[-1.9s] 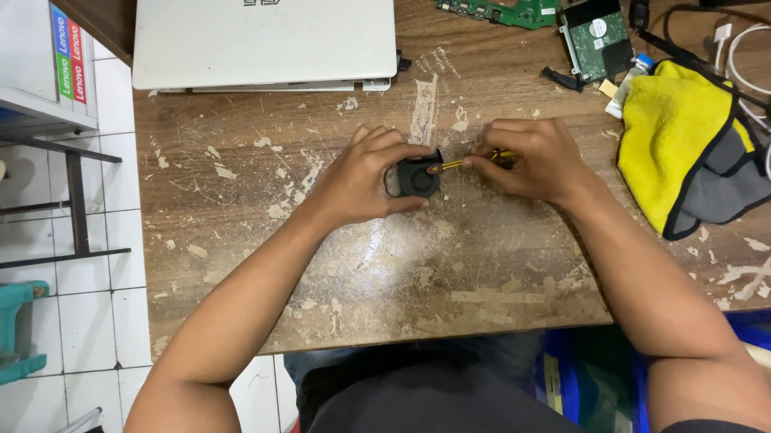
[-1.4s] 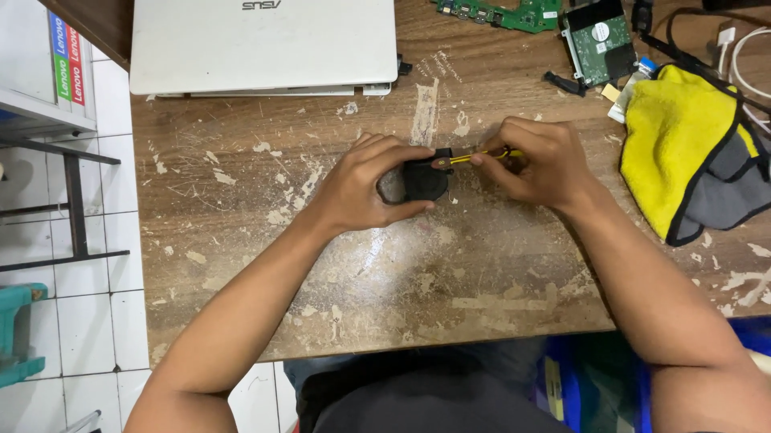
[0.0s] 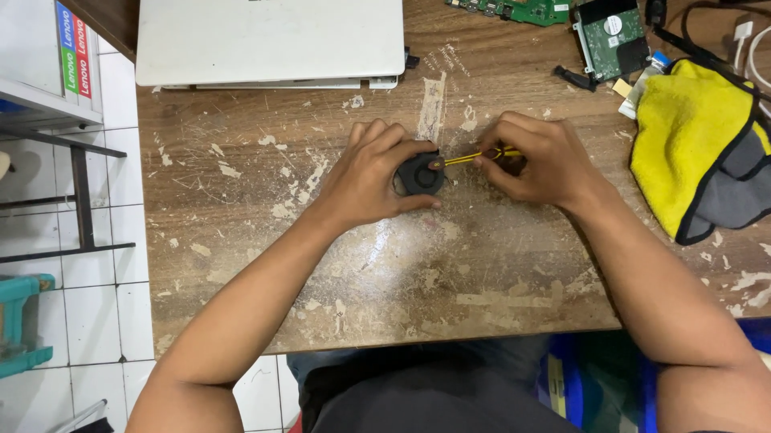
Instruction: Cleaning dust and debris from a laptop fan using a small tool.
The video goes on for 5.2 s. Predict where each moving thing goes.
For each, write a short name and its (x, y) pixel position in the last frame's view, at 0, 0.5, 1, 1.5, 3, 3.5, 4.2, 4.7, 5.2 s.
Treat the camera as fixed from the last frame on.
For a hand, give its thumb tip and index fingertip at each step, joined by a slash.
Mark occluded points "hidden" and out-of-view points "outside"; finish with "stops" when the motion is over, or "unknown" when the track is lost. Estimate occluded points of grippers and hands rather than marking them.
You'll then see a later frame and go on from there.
small yellow-handled brush: (481, 155) (488, 151) (497, 158) (479, 157) (471, 162) (471, 163) (465, 176) (466, 173) (471, 171)
left hand: (431, 207)/(430, 152) (431, 206)/(432, 156) (432, 210)/(433, 170) (429, 209)/(434, 158) stops
right hand: (477, 162)/(485, 153) (489, 160)/(500, 153) (493, 161)/(507, 153) (479, 162)/(485, 157) (469, 168)/(481, 168) (466, 170)/(475, 169) (463, 177)/(476, 179) stops

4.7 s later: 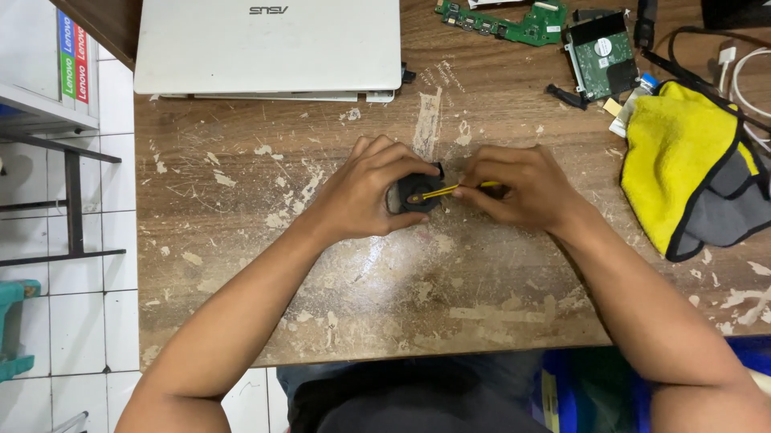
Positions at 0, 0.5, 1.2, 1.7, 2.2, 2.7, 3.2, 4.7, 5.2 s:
small yellow-handled brush: (460, 188) (465, 185) (474, 187) (469, 192) (467, 192) (464, 179) (457, 190) (471, 176) (465, 185)
right hand: (457, 190)/(471, 191) (460, 191)/(473, 191) (467, 194)/(481, 191) (465, 196)/(477, 195) (464, 194)/(475, 195) (460, 188)/(472, 189) (457, 194)/(468, 193) (469, 183)/(485, 184) (465, 188)/(477, 189)

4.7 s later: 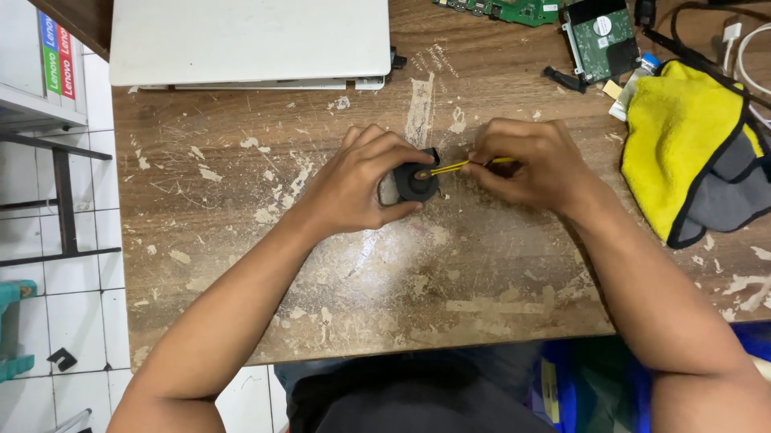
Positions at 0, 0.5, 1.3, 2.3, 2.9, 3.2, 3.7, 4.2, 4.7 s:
black laptop cooling fan: (414, 179) (414, 180) (415, 179) (417, 178) (421, 171) (427, 167) (426, 188) (420, 167) (415, 165)
small yellow-handled brush: (467, 165) (461, 175) (473, 162) (474, 169) (504, 143) (518, 138) (510, 130) (507, 128) (492, 150)
left hand: (417, 208)/(426, 163) (419, 208)/(428, 163) (418, 209)/(430, 163) (420, 215)/(424, 156) (423, 213)/(412, 163) (421, 196)/(422, 164) (407, 184)/(423, 153) (420, 180)/(422, 158) (419, 171)/(420, 157)
right hand: (465, 173)/(482, 174) (461, 178)/(473, 179) (474, 169)/(490, 165) (475, 175)/(486, 171) (499, 144)/(514, 143) (511, 138)/(532, 137) (505, 129)/(521, 130) (505, 127)/(518, 129) (490, 151)/(504, 148)

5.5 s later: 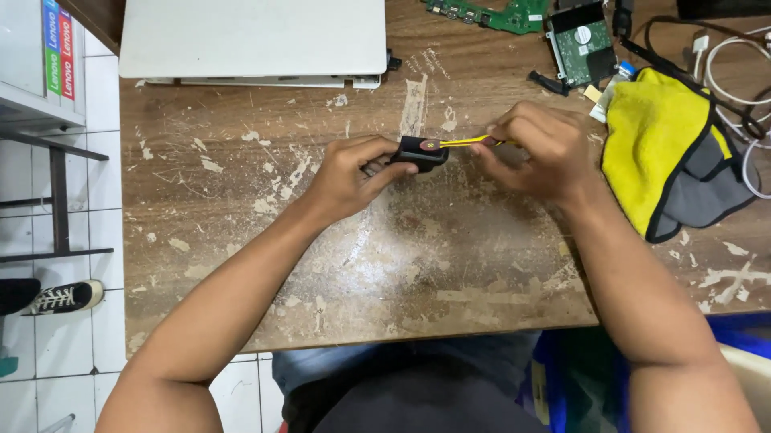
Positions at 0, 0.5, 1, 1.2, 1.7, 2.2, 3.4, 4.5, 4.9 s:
small yellow-handled brush: (481, 140) (488, 140) (487, 143) (490, 142) (484, 144) (463, 156) (465, 157) (487, 144) (501, 126)
left hand: (416, 169)/(410, 158) (413, 169)/(411, 150) (405, 165)/(396, 128) (408, 163)/(400, 132) (413, 164)/(414, 147) (413, 173)/(416, 149) (413, 176)/(421, 144) (407, 168)/(413, 132) (408, 166)/(414, 144)
right hand: (478, 142)/(495, 143) (484, 135)/(504, 138) (485, 143)/(503, 144) (487, 140)/(507, 141) (482, 143)/(501, 146) (462, 159)/(483, 162) (459, 162)/(481, 161) (478, 149)/(502, 148) (495, 124)/(516, 123)

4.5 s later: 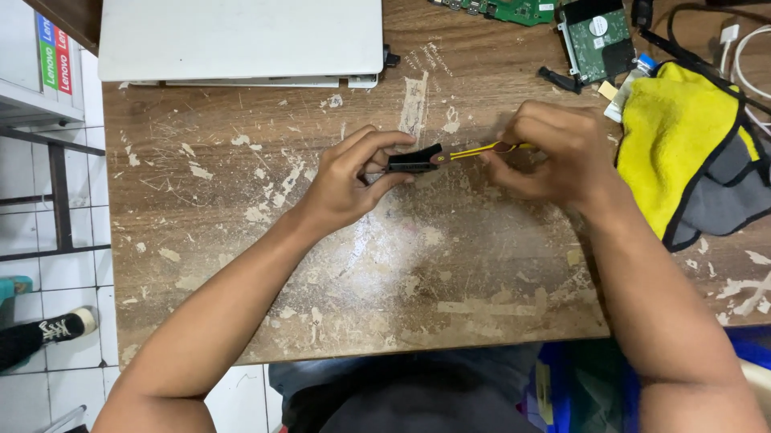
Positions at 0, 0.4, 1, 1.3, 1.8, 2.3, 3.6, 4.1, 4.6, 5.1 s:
small yellow-handled brush: (490, 148) (505, 130) (478, 161) (482, 140) (482, 143) (473, 142) (489, 166) (490, 171) stops
left hand: (404, 175)/(410, 138) (406, 172)/(412, 150) (392, 165)/(394, 180) (383, 162)/(379, 182) (385, 165)/(379, 181) (385, 165)/(377, 184) (410, 169)/(410, 131) (412, 169)/(403, 131) (409, 162)/(403, 132) (407, 161)/(400, 134)
right hand: (480, 153)/(506, 153) (498, 127)/(521, 126) (470, 166)/(491, 163) (477, 145)/(498, 145) (476, 148)/(496, 148) (469, 144)/(481, 143) (446, 166)/(443, 166) (449, 171)/(447, 174) stops

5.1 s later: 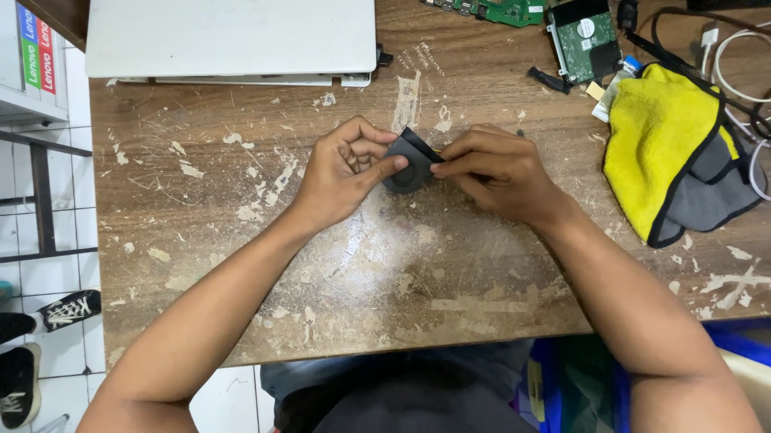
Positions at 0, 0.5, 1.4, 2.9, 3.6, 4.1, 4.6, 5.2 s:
black laptop cooling fan: (411, 161) (412, 164) (411, 161) (405, 157) (394, 137) (408, 139) (410, 136) (404, 128)
small yellow-handled brush: (480, 171) (479, 172) (473, 160) (461, 157) (477, 150) (457, 148) (445, 166) (452, 160)
left hand: (401, 159)/(394, 133) (403, 165)/(394, 144) (405, 164)/(394, 138) (406, 166)/(400, 144) (391, 145)/(382, 128) (400, 172)/(404, 120) (401, 173)/(398, 116) (397, 165)/(395, 112)
right hand: (439, 172)/(439, 177) (439, 173)/(440, 176) (444, 171)/(443, 145) (455, 163)/(453, 157) (470, 154)/(469, 149) (452, 151)/(462, 151) (445, 169)/(451, 171) (450, 166)/(460, 169)

